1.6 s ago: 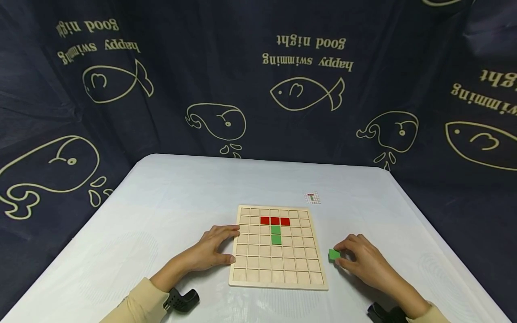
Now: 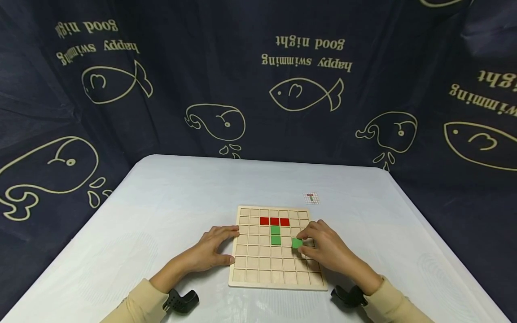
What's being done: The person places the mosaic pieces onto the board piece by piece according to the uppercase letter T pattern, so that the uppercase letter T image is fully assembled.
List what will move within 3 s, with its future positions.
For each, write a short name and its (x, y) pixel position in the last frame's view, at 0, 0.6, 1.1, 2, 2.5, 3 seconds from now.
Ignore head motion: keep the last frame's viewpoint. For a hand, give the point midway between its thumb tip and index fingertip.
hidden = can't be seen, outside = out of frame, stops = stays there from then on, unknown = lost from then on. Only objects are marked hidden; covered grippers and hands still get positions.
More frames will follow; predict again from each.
green square mosaic tile: (296, 243) (286, 244) (280, 246) (276, 249) (276, 250) hidden
right hand: (299, 247) (288, 248) (283, 249) (278, 252) (278, 253) unknown

